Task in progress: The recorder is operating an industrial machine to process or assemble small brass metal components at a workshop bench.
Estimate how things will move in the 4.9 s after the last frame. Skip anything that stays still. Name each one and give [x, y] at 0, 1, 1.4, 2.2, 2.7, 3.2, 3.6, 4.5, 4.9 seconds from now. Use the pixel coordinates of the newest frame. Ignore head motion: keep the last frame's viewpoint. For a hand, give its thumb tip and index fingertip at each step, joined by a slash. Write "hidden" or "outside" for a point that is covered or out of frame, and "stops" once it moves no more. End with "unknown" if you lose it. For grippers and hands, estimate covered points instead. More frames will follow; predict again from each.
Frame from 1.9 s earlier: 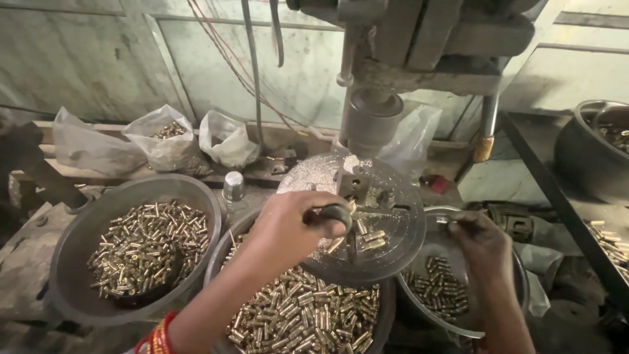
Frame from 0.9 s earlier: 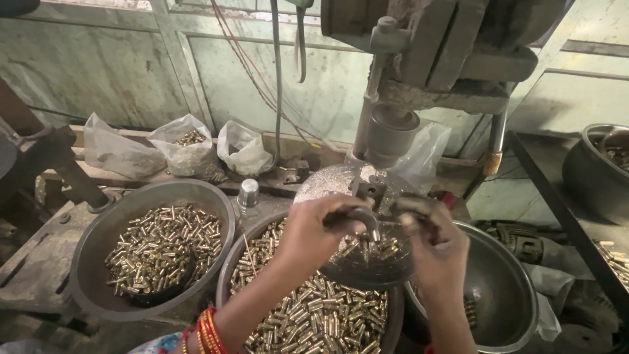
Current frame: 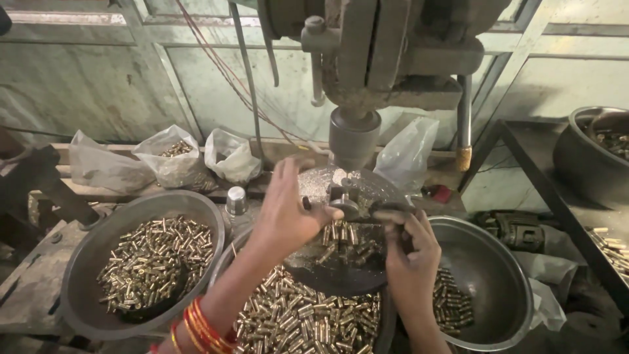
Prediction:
round dark metal holder tool: [343, 208] [343, 208] [345, 210] [298, 204] [317, 210] [351, 238] [349, 241] [334, 214] [340, 205]
small brass pin: hidden hidden hidden hidden hidden [379, 236] [375, 236] [339, 198] [340, 196]
left hand: [336, 208]/[308, 162] [335, 210]/[322, 171] [340, 220]/[353, 197] [305, 215]/[300, 190] [321, 223]/[325, 199] [353, 250]/[362, 233] [351, 254]/[358, 236] [339, 221]/[337, 203] [340, 210]/[337, 191]
right hand: [388, 228]/[378, 214] [441, 135]/[433, 129] [406, 266]/[398, 270] [408, 300]/[404, 300] [433, 243]/[429, 237] [378, 246]/[383, 224] [383, 234]/[381, 226] [374, 227]/[377, 209] [372, 227]/[372, 208]

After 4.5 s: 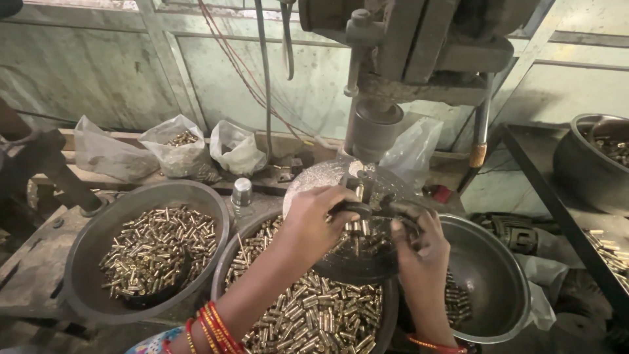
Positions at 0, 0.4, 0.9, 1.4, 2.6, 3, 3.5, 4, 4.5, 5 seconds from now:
round dark metal holder tool: [354, 208] [360, 200] [364, 201] [361, 200] [355, 206] [360, 212] [352, 216] [351, 211] [359, 205] [357, 215]
steel feed lever with brown tip: [482, 126] [482, 126] [482, 126] [487, 89] hidden [474, 104] [472, 102] [477, 99] [480, 104] [482, 113]
left hand: [359, 216]/[357, 198] [359, 205]/[357, 186] [362, 201]/[335, 158] [362, 205]/[341, 145] [355, 208]/[341, 155] [345, 221]/[362, 205] [342, 219]/[358, 204] [341, 215]/[355, 195] [357, 205]/[332, 157] [359, 217]/[338, 157]
right hand: [392, 223]/[395, 206] [389, 224]/[390, 204] [427, 210]/[454, 189] [461, 120]/[462, 103] [448, 107]/[455, 96] [457, 128]/[470, 111] [458, 131]/[436, 126] [457, 127]/[436, 123] [461, 133]/[438, 127] [453, 104]/[455, 114]

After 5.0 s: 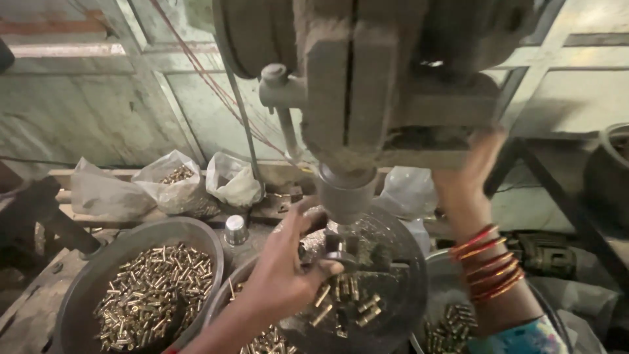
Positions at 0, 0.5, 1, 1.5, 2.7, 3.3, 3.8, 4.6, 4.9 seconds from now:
round dark metal holder tool: [338, 261] [338, 267] [349, 260] [335, 291] [337, 282] [343, 256] [346, 249] [345, 247] [341, 247]
steel feed lever with brown tip: [469, 142] [471, 153] [474, 165] stops
small brass pin: hidden hidden hidden hidden [360, 268] [346, 234] stops
left hand: [340, 263]/[316, 196] [333, 272]/[314, 215] [359, 269]/[357, 247] [317, 294]/[344, 281] [340, 294]/[348, 273] [329, 267]/[342, 250] [342, 249]/[318, 196] [348, 251]/[323, 182] [343, 251]/[319, 189]
right hand: [443, 124]/[448, 133] [441, 135]/[453, 114] [426, 306]/[421, 301] [433, 293]/[430, 282] [370, 269]/[363, 263] [381, 260]/[380, 242] [379, 262]/[378, 244] [421, 228]/[438, 215] [440, 235]/[462, 216]

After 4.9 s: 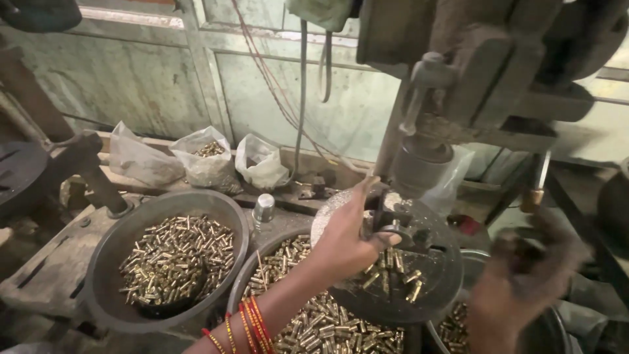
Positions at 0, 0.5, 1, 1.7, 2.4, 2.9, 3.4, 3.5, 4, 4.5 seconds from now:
steel feed lever with brown tip: [540, 177] [538, 175] [537, 160] [535, 143] [541, 145] hidden hidden hidden [538, 163] [538, 163]
left hand: [393, 239]/[374, 178] [401, 239]/[371, 180] [397, 241]/[381, 184] [379, 238]/[398, 225] [397, 247]/[376, 182] [405, 244]/[385, 187] [412, 247]/[393, 189] [408, 242]/[386, 188] [393, 234]/[398, 213] [382, 241]/[401, 220]
right hand: [498, 233]/[525, 218] [503, 174]/[524, 177] [511, 168]/[503, 152] [509, 172]/[481, 164] [505, 170]/[480, 161] [497, 136]/[511, 130] [495, 144]/[493, 140] [497, 145]/[494, 140] [470, 275]/[467, 265] [453, 327]/[451, 302]

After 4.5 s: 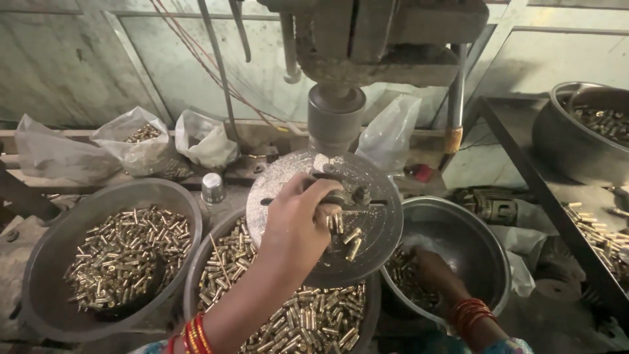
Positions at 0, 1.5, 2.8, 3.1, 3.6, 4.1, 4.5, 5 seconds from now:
round dark metal holder tool: [330, 200] [337, 239] [346, 228] [339, 230] [326, 225] [316, 213] [319, 214] [320, 204]
small brass pin: hidden [362, 235] [366, 216] [363, 219] [348, 223] [334, 228] [330, 210] [325, 189]
left hand: [323, 211]/[339, 187] [340, 248]/[347, 230] [348, 239]/[350, 219] [339, 240]/[344, 223] [324, 225]/[330, 222] [314, 218]/[321, 206] [311, 217]/[321, 208] [317, 207]/[317, 199]
right hand: [416, 274]/[413, 252] [366, 241]/[362, 226] [378, 220]/[378, 210] [375, 221]/[376, 212] [356, 227]/[353, 222] [358, 220]/[359, 198] stops

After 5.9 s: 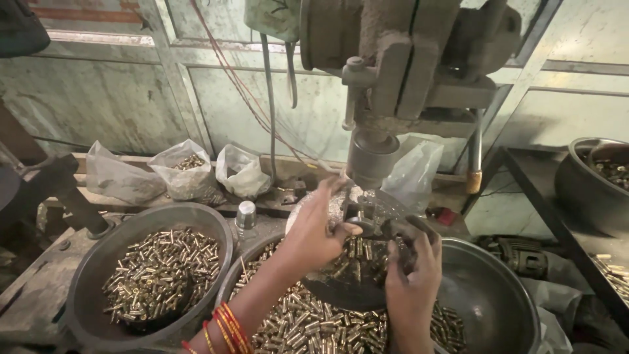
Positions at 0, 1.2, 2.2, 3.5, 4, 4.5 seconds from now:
round dark metal holder tool: [358, 225] [357, 222] [358, 230] [361, 232] [348, 239] [347, 250]
small brass pin: hidden hidden hidden [448, 290] [453, 268] [413, 248]
left hand: [350, 229]/[342, 178] [354, 224]/[344, 181] [348, 233]/[350, 220] [362, 235]/[366, 226] [354, 247]/[360, 231] [348, 263]/[357, 237]
right hand: [392, 246]/[394, 225] [465, 131]/[468, 120] [436, 300]/[434, 286] [451, 296]/[447, 288] [463, 274]/[458, 266] [422, 257]/[425, 247]

